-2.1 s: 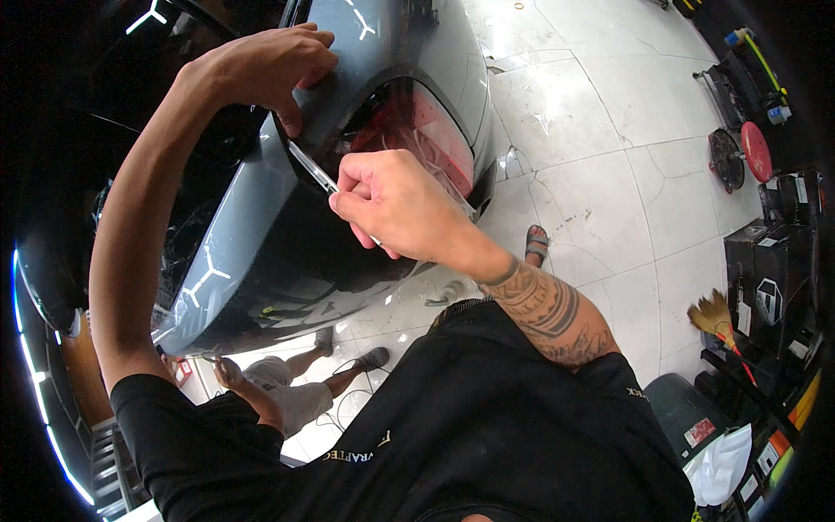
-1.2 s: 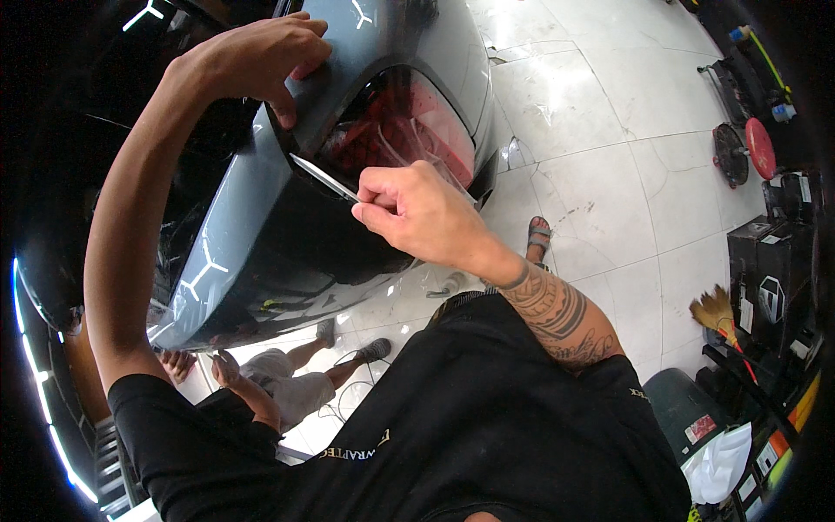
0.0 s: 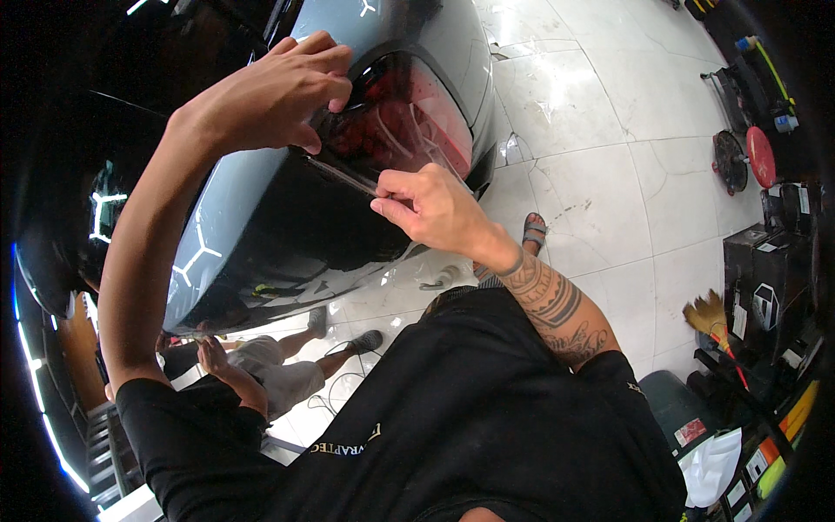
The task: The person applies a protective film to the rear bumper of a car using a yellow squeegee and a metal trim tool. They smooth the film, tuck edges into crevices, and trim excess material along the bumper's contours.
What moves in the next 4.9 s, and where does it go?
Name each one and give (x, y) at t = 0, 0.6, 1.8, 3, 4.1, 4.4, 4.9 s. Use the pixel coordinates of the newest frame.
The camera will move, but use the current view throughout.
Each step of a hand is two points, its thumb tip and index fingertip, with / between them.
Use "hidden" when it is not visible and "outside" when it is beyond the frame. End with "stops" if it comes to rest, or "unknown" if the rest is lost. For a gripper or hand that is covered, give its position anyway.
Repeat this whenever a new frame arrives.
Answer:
silver metal trim knife: (352, 180) (363, 182) outside (251, 131) (241, 138) (229, 139) (229, 139)
left hand: (301, 137)/(326, 102) (319, 116)/(311, 108) (382, 142)/(314, 151) (295, 116)/(293, 122) (293, 115)/(282, 118) (297, 118)/(282, 114) (295, 111)/(282, 110)
right hand: (375, 204)/(391, 201) (387, 200)/(404, 198) outside/(434, 8) (270, 100)/(261, 115) (261, 110)/(260, 110) (257, 110)/(248, 120) (257, 113)/(248, 120)

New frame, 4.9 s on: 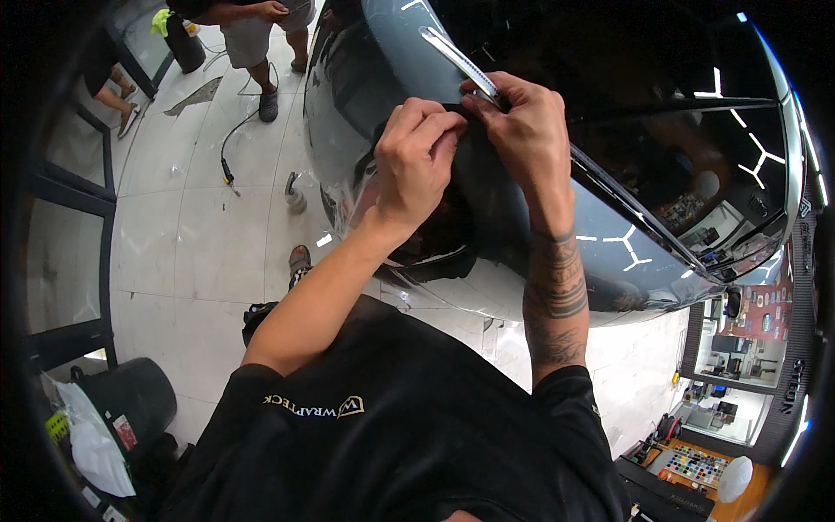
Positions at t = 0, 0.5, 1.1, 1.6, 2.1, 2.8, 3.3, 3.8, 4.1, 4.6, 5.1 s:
silver metal trim knife: (462, 64) (455, 72) (370, 132) (379, 145) (383, 171) (400, 190) (467, 233) (550, 367) (458, 388) hidden hidden
left hand: (454, 127)/(458, 116) (398, 173)/(397, 162) (387, 137)/(350, 110) (391, 145)/(347, 92) (407, 158)/(357, 101) (404, 157)/(347, 88) (403, 158)/(346, 89) (311, 182)/(310, 163) (251, 309)/(255, 314) (253, 316)/(258, 306) (312, 204)/(350, 193)
right hand: (470, 95)/(471, 85) (464, 101)/(464, 87) (411, 141)/(406, 128) (417, 142)/(409, 132) (417, 162)/(418, 151) (444, 170)/(423, 157) (491, 237)/(467, 214) (532, 386)/(547, 360) (500, 410)/(500, 393) outside/(646, 511) (310, 219)/(326, 173)

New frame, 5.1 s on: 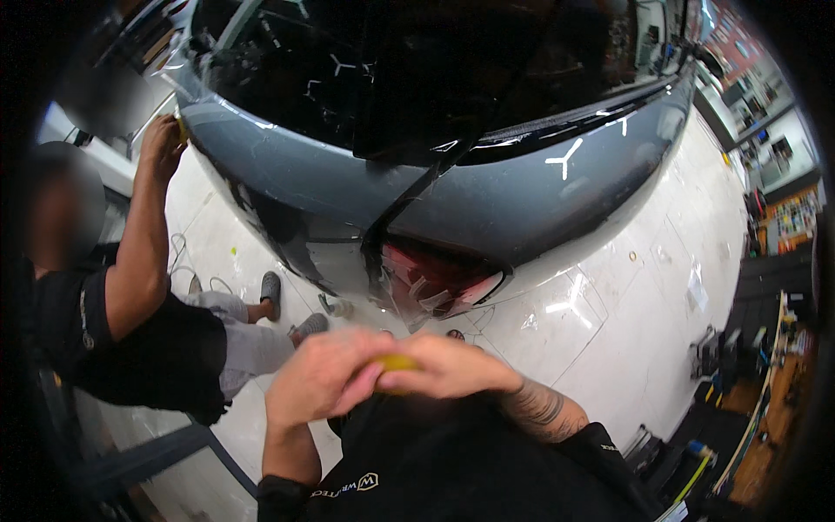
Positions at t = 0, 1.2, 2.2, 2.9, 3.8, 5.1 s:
yellow squeegee: (395, 364) (514, 195) (493, 142) (467, 183) (491, 187) (464, 193)
left hand: (375, 373)/(394, 344) (447, 158)/(440, 143) (425, 156)/(443, 135) (407, 197)/(387, 172) (409, 201)/(407, 199) (370, 211)/(385, 190)
right hand: (386, 386)/(359, 337) (508, 196)/(508, 149) (464, 155)/(470, 128) (434, 190)/(447, 167) (454, 172)/(458, 162) (422, 181)/(431, 178)

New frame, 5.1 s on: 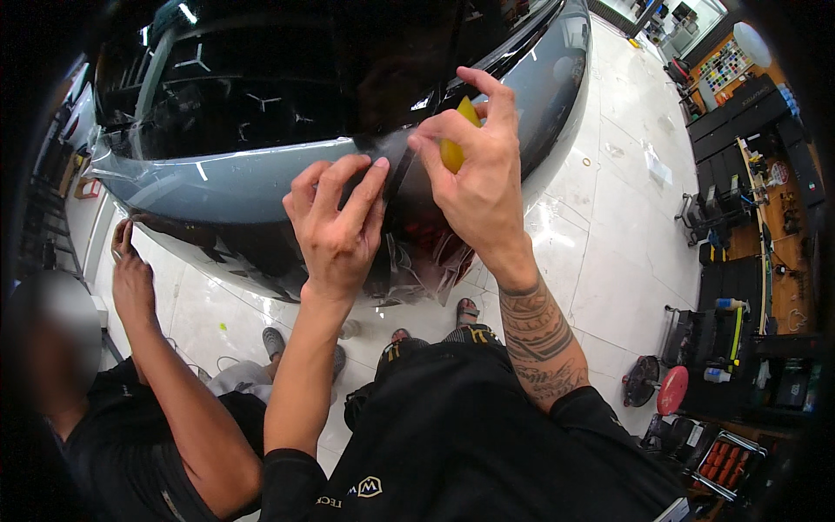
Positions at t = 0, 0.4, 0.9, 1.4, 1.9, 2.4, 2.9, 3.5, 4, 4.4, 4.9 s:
yellow squeegee: (458, 136) (462, 128) (459, 128) (585, 172) (464, 189) (384, 188) (406, 165) (472, 87) (391, 200) (429, 148) (397, 198)
left hand: (373, 190)/(383, 162) (387, 194)/(392, 160) (392, 197)/(399, 151) (386, 196)/(405, 141) (389, 135)/(381, 116) (387, 123)/(397, 105) (363, 193)/(364, 174) (416, 208)/(397, 154) (330, 238)/(333, 216) (362, 210)/(375, 185) (354, 168)/(339, 153)
right hand: (416, 140)/(424, 133) (425, 131)/(432, 126) (424, 131)/(435, 124) (592, 154)/(586, 122) (489, 216)/(466, 171) (418, 199)/(391, 165) (444, 171)/(415, 144) (488, 112)/(461, 91) (436, 203)/(397, 177) (473, 134)/(439, 121) (414, 209)/(391, 188)

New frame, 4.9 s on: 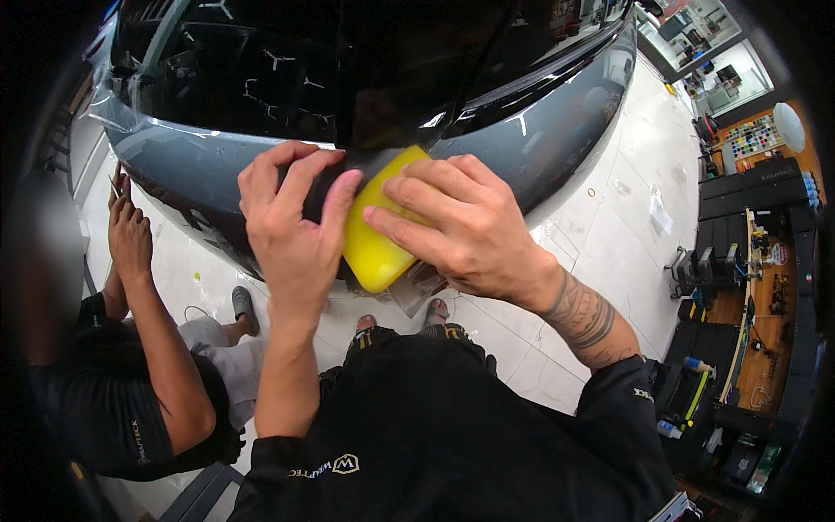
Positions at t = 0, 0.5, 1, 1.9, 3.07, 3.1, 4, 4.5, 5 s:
yellow squeegee: (385, 222) (506, 226) (577, 217) (324, 184) (223, 195) (245, 198) (264, 171) (159, 144) (128, 114)
left hand: (347, 178)/(333, 157) (388, 171)/(377, 165) (396, 179)/(397, 163) (298, 213)/(293, 176) (219, 172)/(199, 179) (233, 176)/(210, 181) (227, 202)/(250, 155) (133, 175)/(150, 140) (123, 136)/(129, 115)
right hand: (400, 237)/(381, 212) (522, 228)/(502, 211) (583, 216)/(581, 203) (487, 304)/(469, 273) (568, 237)/(562, 222) (567, 237)/(561, 221) (588, 242)/(580, 228) (561, 241)/(554, 224) (546, 246)/(533, 226)

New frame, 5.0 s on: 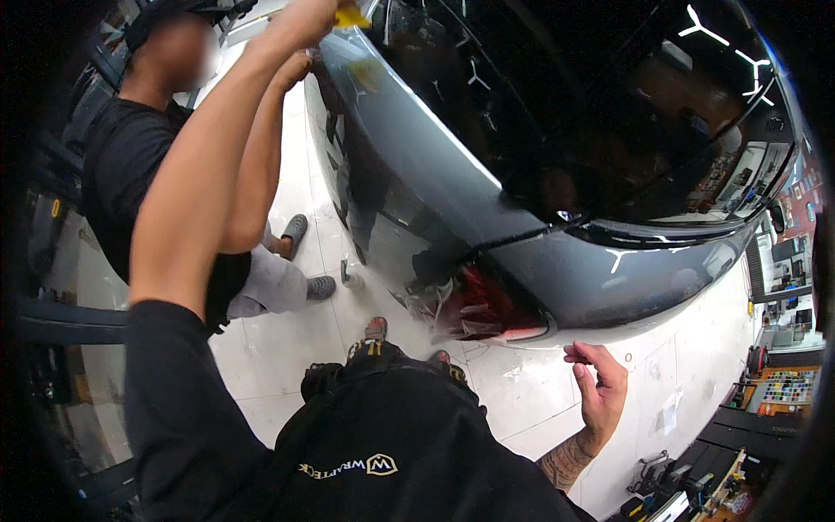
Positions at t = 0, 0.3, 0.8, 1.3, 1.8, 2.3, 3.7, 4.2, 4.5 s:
silver metal trim knife: hidden hidden hidden hidden (357, 422) (447, 400) (546, 405) (545, 407) (551, 400)
yellow squeegee: (348, 16) (379, 145) (347, 154) (338, 397) (357, 358) (385, 305) (363, 306) (387, 319) (411, 314)
left hand: (332, 28)/(347, 17) (356, 164)/(390, 125) (352, 175)/(364, 142) (325, 388)/(337, 355) (312, 445)/(314, 447) (361, 307)/(390, 289) (365, 315)/(371, 293) (396, 319)/(393, 304) (406, 316)/(407, 299)
right hand: (574, 366)/(576, 344) (586, 394)/(588, 375) (628, 451)/(635, 434) outside (386, 436)/(370, 422) (456, 421)/(447, 414) (554, 415)/(548, 413) stops

